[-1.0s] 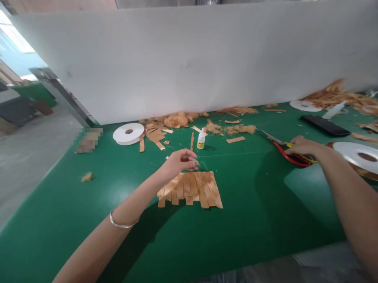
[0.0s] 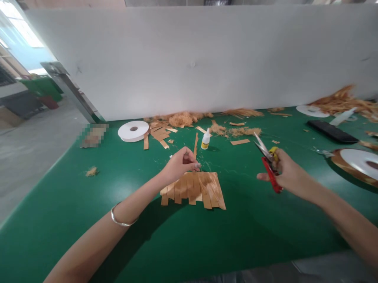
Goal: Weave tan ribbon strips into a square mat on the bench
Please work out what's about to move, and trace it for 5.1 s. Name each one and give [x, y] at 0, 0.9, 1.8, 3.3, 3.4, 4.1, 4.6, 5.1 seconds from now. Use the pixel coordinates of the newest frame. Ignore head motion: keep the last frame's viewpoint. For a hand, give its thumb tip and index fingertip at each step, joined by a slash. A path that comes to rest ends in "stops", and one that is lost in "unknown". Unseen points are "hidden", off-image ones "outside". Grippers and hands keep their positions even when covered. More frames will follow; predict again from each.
scissors with red and yellow handles: [269, 160] [230, 180] [229, 180] [263, 156] stops
left hand: [200, 163]/[192, 160] [203, 164]/[195, 156] [204, 161]/[195, 151] [178, 196]/[181, 187] [177, 188]/[181, 179] [191, 154]/[193, 145] [203, 171]/[210, 156] [185, 136]/[181, 152]
right hand: [254, 171]/[270, 164] [236, 180]/[240, 177] [234, 180]/[239, 181] unknown

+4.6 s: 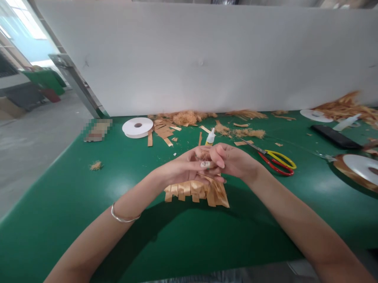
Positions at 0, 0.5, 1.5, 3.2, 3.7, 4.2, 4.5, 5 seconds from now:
left hand: [212, 168]/[217, 154] [193, 133]/[187, 149] [180, 136]/[187, 136] [205, 120]/[204, 116] [193, 130]/[204, 120] [192, 168]/[193, 170] [189, 184]/[192, 185] [190, 186]/[191, 185]
right hand: [218, 149]/[221, 166] [198, 153]/[194, 159] unknown

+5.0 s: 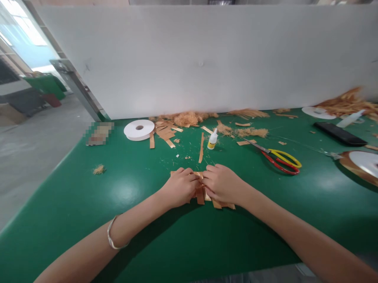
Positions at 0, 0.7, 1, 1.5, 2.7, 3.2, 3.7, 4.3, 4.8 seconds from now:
left hand: [194, 187]/[195, 187] [209, 175]/[203, 162] [207, 177]/[204, 166] [208, 179]/[206, 169] stops
right hand: [206, 186]/[208, 187] [208, 169]/[208, 173] [212, 171]/[213, 175] [218, 172]/[220, 176] [229, 161]/[222, 158] [255, 136]/[216, 156] [217, 163]/[223, 164] [230, 155]/[219, 167] [245, 137]/[240, 158]

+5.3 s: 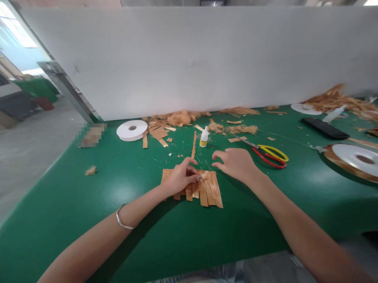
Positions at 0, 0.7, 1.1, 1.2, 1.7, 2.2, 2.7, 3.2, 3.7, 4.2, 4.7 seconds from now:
right hand: [212, 163]/[217, 161] [213, 164]/[213, 159] [223, 139]/[208, 149] [227, 139]/[213, 150] [218, 159]/[219, 156] [242, 130]/[244, 114] [224, 162]/[217, 150] [237, 135]/[216, 148] [218, 152]/[212, 139] [222, 150]/[216, 149] [228, 160]/[228, 157]

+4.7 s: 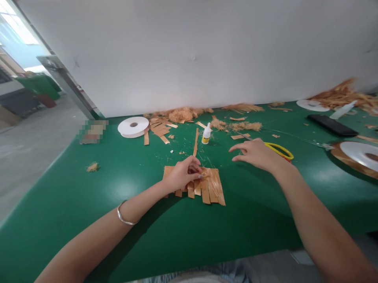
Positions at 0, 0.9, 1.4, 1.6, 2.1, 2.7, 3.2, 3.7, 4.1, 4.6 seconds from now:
left hand: [202, 176]/[199, 167] [206, 171]/[201, 164] [220, 162]/[221, 168] [210, 158]/[207, 167] [211, 165]/[208, 171] [208, 163]/[214, 164] [196, 195]/[203, 176] [196, 200]/[203, 181] stops
right hand: [230, 157]/[230, 154] [253, 125]/[253, 138] [220, 127]/[214, 140] [220, 168]/[210, 168] [213, 150]/[206, 134] [215, 158]/[212, 162] [210, 163]/[207, 163] [211, 155]/[223, 171] [219, 152]/[213, 154] [223, 140]/[210, 149]

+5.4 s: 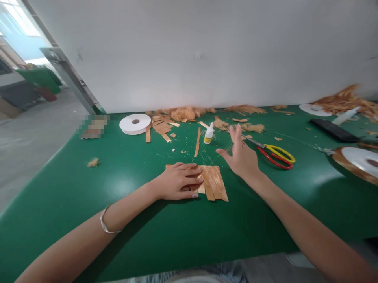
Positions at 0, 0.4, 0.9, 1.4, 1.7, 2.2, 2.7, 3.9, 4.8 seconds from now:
right hand: [218, 148]/[233, 124] [238, 134]/[211, 144] [219, 161]/[222, 140] [238, 137]/[220, 163] [233, 142]/[213, 144] [220, 147]/[241, 121] [244, 129]/[219, 136] [237, 136]/[215, 138] [245, 133]/[239, 160]

